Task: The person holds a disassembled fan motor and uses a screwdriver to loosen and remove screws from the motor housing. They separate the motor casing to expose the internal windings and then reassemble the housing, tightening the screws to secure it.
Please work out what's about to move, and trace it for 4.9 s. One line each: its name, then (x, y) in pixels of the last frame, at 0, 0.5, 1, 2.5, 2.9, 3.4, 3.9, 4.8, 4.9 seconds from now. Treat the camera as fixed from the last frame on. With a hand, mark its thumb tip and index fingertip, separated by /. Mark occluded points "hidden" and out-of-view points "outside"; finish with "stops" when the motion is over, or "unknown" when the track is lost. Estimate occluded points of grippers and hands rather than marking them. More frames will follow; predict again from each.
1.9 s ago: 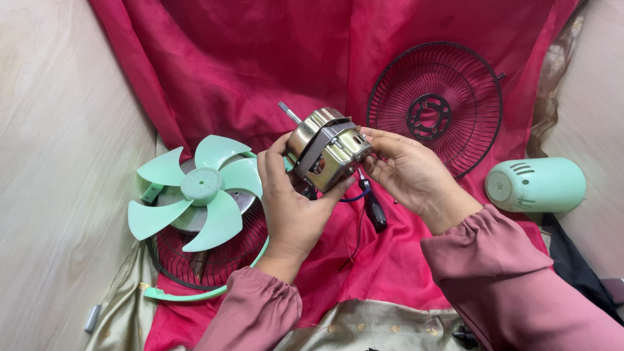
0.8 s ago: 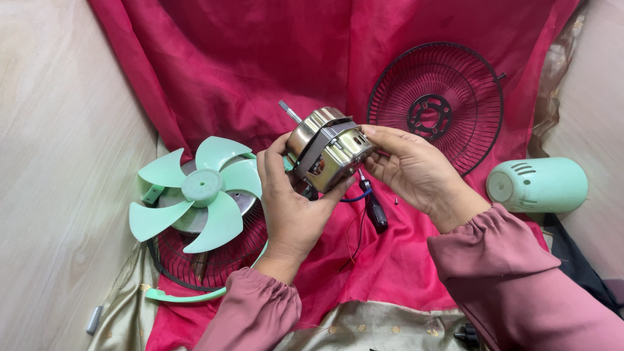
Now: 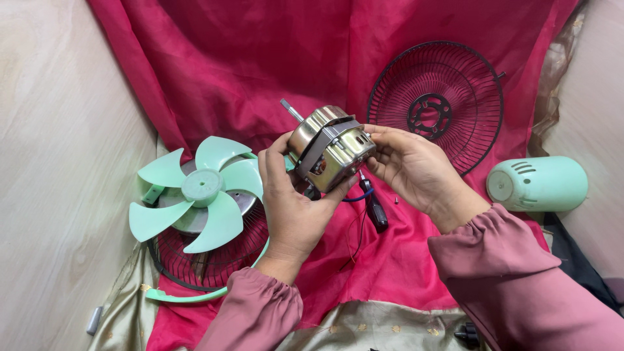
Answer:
brass-colored metal fan motor: (331, 147) (328, 146) (331, 147) (325, 196) (327, 198) stops
left hand: (355, 180)/(296, 133) (350, 179)/(294, 133) (357, 178)/(297, 132) (347, 215)/(304, 186) (353, 219)/(308, 173) (350, 220)/(310, 181) (352, 225)/(309, 177) stops
right hand: (379, 131)/(361, 128) (375, 130)/(360, 129) (378, 126)/(361, 126) (341, 185)/(340, 174) (340, 184)/(340, 184) (338, 184)/(342, 184) (334, 192)/(345, 181) (331, 196)/(341, 189) (333, 190)/(339, 188)

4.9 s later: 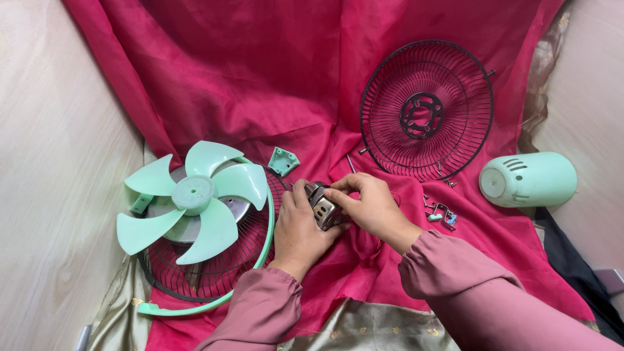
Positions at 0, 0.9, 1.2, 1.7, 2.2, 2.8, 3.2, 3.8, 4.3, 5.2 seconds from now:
right hand: (329, 193)/(334, 190) (325, 194)/(334, 188) (321, 190)/(335, 192) (330, 194)/(339, 190) (328, 197)/(342, 193) (331, 184)/(339, 191) stops

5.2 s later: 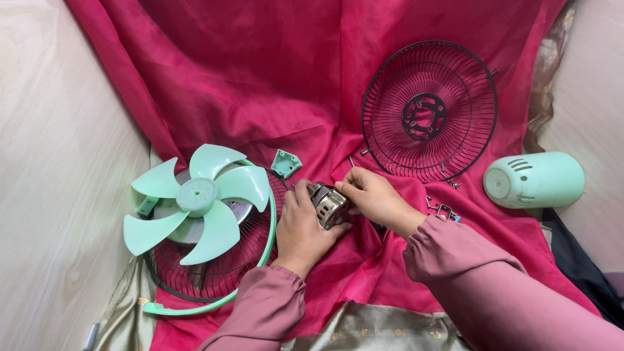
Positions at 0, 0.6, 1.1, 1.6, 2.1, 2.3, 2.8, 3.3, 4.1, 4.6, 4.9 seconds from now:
right hand: (334, 183)/(341, 189) (329, 190)/(337, 191) (332, 195)/(338, 192) (329, 199)/(337, 189) (333, 193)/(338, 188) (337, 189)/(341, 186) (331, 195)/(343, 192) (327, 200)/(332, 187) (335, 186)/(337, 191) (330, 195)/(336, 192) (336, 187)/(337, 190)

